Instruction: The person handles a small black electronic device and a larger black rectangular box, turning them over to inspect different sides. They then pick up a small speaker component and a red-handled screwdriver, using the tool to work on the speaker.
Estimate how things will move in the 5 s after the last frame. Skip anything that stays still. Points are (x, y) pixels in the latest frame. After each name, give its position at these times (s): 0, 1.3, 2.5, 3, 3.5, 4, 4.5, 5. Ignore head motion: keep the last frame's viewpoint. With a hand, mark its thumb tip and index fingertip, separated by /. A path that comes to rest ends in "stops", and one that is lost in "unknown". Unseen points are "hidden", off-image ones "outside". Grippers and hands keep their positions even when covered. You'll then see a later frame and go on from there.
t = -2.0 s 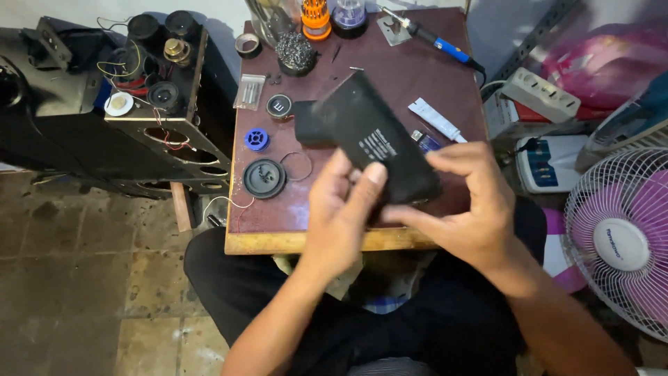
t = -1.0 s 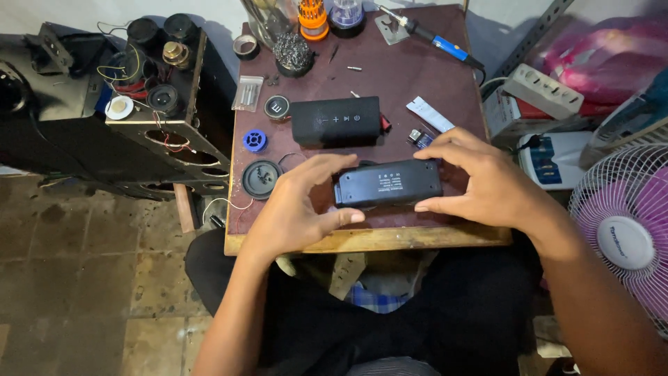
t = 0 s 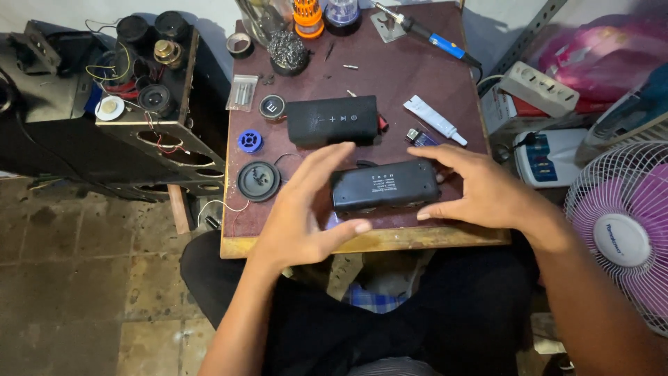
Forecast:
black speaker body with exposed drivers: (384, 192) (391, 156) (399, 174) (451, 182) (445, 182) (440, 182) (436, 179) (406, 176)
black cover panel with white label text: (384, 184) (364, 148) (351, 167) (352, 165) (354, 168) (359, 169) (368, 169) (366, 179)
left hand: (368, 223)/(352, 147) (388, 152)/(381, 131) (326, 142)/(361, 132) (323, 145)/(376, 127) (327, 145)/(380, 130) (329, 150)/(383, 136) (345, 156)/(386, 152) (363, 159)/(383, 133)
right hand: (424, 219)/(408, 149) (404, 171)/(406, 147) (412, 189)/(411, 156) (489, 194)/(456, 153) (479, 194)/(447, 149) (468, 198)/(447, 149) (450, 199)/(440, 156) (421, 192)/(433, 156)

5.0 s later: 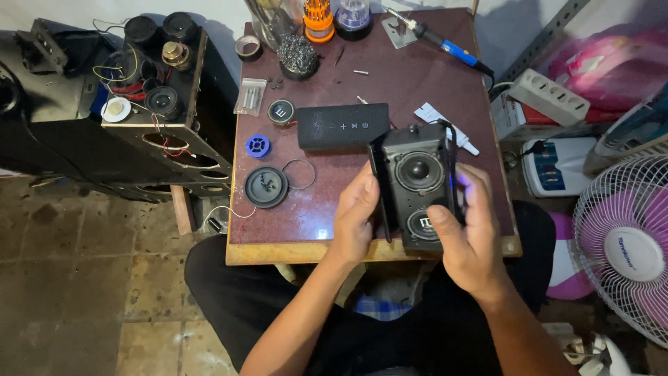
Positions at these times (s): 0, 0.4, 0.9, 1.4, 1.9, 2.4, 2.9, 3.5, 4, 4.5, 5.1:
black speaker body with exposed drivers: (420, 188) (414, 186) (415, 188) (432, 185) (420, 179) (411, 181) (410, 184) (433, 184) (431, 188) (425, 183) (408, 180)
black cover panel with white label text: (379, 190) (381, 184) (379, 175) (395, 186) (385, 173) (375, 169) (375, 171) (383, 182) (382, 182) (381, 180) (371, 169)
left hand: (377, 171)/(397, 143) (383, 175)/(396, 143) (390, 179)/(396, 145) (412, 222)/(396, 149) (387, 192)/(382, 140) (381, 182)/(393, 142) (382, 179)/(394, 146) (374, 177)/(374, 140) (369, 179)/(374, 144) (375, 185)/(379, 145) (382, 190)/(372, 143)
right hand: (435, 206)/(448, 168) (425, 205)/(443, 167) (427, 208)/(442, 158) (436, 223)/(445, 171) (416, 213)/(439, 162) (407, 198)/(441, 148) (404, 192)/(440, 143) (439, 188)/(444, 142) (438, 193)/(449, 143) (428, 197)/(462, 145) (405, 199)/(442, 145)

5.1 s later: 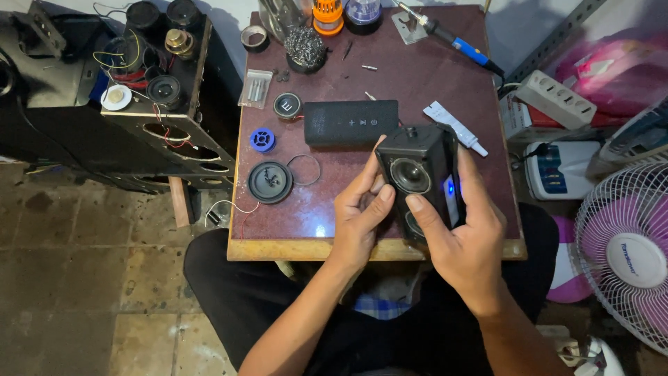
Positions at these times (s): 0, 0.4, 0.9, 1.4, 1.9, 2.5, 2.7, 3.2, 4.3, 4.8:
black speaker body with exposed drivers: (420, 180) (418, 181) (427, 179) (439, 172) (436, 176) (433, 204) (432, 212) (430, 212) (403, 211) (399, 207)
black cover panel with white label text: (381, 167) (386, 169) (398, 179) (405, 178) (411, 185) (428, 204) (429, 210) (428, 209) (403, 206) (399, 202)
black portable speaker with buttons: (351, 123) (351, 123) (351, 123) (351, 123) (351, 123) (351, 123) (351, 123) (351, 123) (355, 98) (454, 61)
left hand: (392, 189)/(382, 140) (397, 192)/(382, 138) (409, 200)/(384, 141) (422, 201)/(396, 136) (433, 217)/(416, 138) (430, 235)/(441, 167) (423, 241)/(438, 176) (421, 236)/(435, 178) (391, 227)/(378, 186) (391, 226)/(377, 181)
right hand: (416, 199)/(456, 145) (421, 192)/(444, 137) (438, 178)/(436, 133) (453, 188)/(445, 172) (460, 190)/(455, 202) (454, 180)/(444, 199) (444, 182)/(439, 186) (447, 180)/(438, 191) (367, 134)/(367, 85) (464, 92)/(476, 52)

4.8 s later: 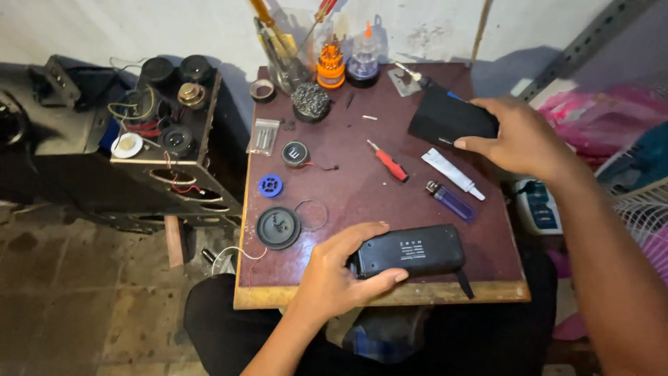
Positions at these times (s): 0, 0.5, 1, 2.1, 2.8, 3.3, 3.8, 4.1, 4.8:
black speaker body with exposed drivers: (409, 255) (407, 252) (395, 251) (384, 249) (386, 249) (388, 249) (390, 249) (390, 246) (394, 244)
black cover panel with white label text: (409, 250) (407, 247) (396, 247) (385, 247) (387, 247) (390, 246) (392, 246) (392, 243) (396, 242)
black portable speaker with buttons: (452, 120) (439, 127) stops
red-handled screwdriver: (389, 162) (389, 162) (386, 147) hidden (293, 202) (333, 157) (351, 173) (366, 159) (349, 181)
round black speaker driver with wire: (279, 228) (279, 228) (279, 228) (272, 234) (283, 234) (303, 199) (323, 204) (334, 196) (334, 196)
left hand: (403, 274)/(386, 229) (402, 274)/(387, 229) (395, 273)/(379, 226) (385, 272)/(370, 222) (389, 268)/(373, 220) (391, 269)/(375, 224) stops
right hand: (460, 143)/(468, 107) (422, 139)/(418, 121) (380, 152)/(372, 147) (286, 227)/(269, 211) (282, 217)/(283, 214) (312, 179)/(312, 180) (337, 189)/(344, 193) (356, 167)/(360, 172) (336, 186)/(349, 192)

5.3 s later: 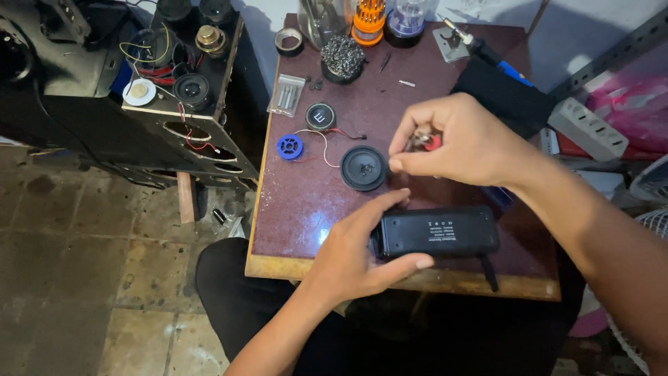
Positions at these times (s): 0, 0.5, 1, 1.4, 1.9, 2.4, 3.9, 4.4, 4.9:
black speaker body with exposed drivers: (435, 234) (443, 246) (443, 246) (443, 246) (443, 246) (443, 246) (467, 240) stops
black cover panel with white label text: (437, 231) (444, 242) (444, 242) (444, 242) (444, 242) (444, 242) (465, 236) stops
red-handled screwdriver: (429, 141) (466, 148) (446, 157) (435, 172) (429, 175) (415, 184) hidden hidden (499, 213)
left hand: (428, 263)/(407, 193) (422, 182)/(425, 165) (394, 169)/(395, 165) (382, 163)/(385, 159) (380, 164)/(382, 159) (392, 170)/(395, 163) (453, 260)/(445, 212) stops
right hand: (392, 166)/(396, 160) (415, 174)/(426, 155) (436, 168)/(402, 137) (422, 173)/(414, 159) (411, 181)/(403, 163) (418, 187)/(391, 162) (512, 214)/(517, 236) (523, 208)/(492, 209) (514, 215)/(495, 214)

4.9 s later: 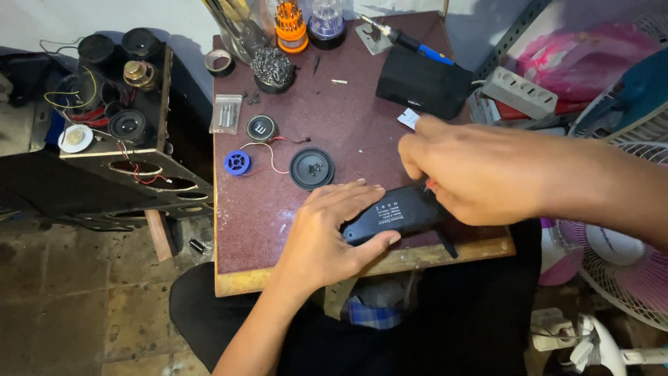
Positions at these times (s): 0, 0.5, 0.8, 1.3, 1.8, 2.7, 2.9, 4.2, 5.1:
red-handled screwdriver: (430, 185) hidden hidden hidden hidden (435, 184) (437, 184) (443, 185) (455, 177)
left hand: (398, 238)/(384, 194) (398, 239)/(384, 193) (399, 239)/(385, 194) (401, 238)/(386, 193) (398, 239)/(385, 194) (395, 239)/(384, 193) (393, 238)/(383, 194) (393, 238)/(380, 193) (313, 168)/(305, 169)
right hand: (442, 184)/(427, 186) (418, 186)/(448, 178) (426, 189)/(443, 179) (427, 192)/(424, 174) (418, 188)/(452, 180) (428, 193)/(455, 186) (435, 198)/(438, 194) (436, 195)/(443, 188) (442, 186)/(444, 180)

